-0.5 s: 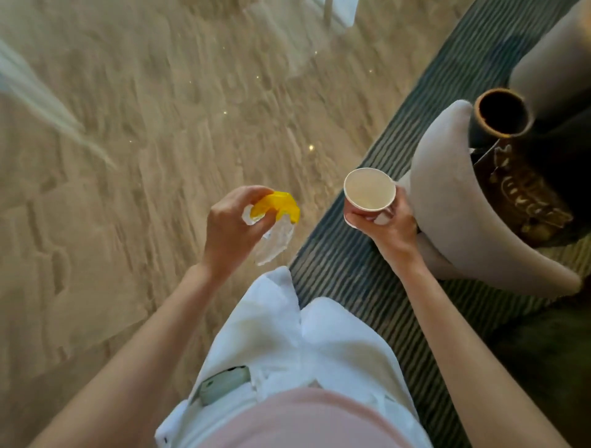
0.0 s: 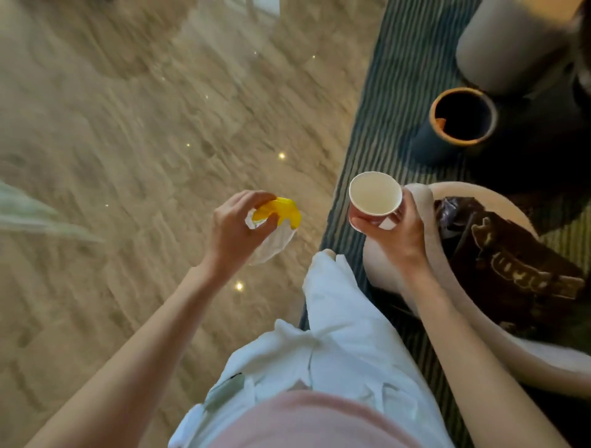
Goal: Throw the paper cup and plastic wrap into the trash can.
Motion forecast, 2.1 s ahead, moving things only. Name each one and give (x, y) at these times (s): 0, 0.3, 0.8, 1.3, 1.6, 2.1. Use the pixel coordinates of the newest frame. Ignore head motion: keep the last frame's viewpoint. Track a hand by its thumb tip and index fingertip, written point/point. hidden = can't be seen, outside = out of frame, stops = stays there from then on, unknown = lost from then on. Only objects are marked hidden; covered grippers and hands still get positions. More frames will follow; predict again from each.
red paper cup with white interior: (375, 199) (444, 86) (514, 11) (586, 15) (549, 43) (496, 79)
yellow and clear plastic wrapper: (275, 224) (341, 76) outside outside (538, 31) (498, 72)
left hand: (276, 211)/(273, 199) (342, 63)/(341, 52) outside outside (544, 28)/(554, 32) (496, 66)/(510, 71)
right hand: (352, 217)/(382, 186) (417, 110)/(454, 76) (482, 22)/(531, 0) (558, 13)/outside (533, 30)/(555, 48) (485, 66)/(497, 86)

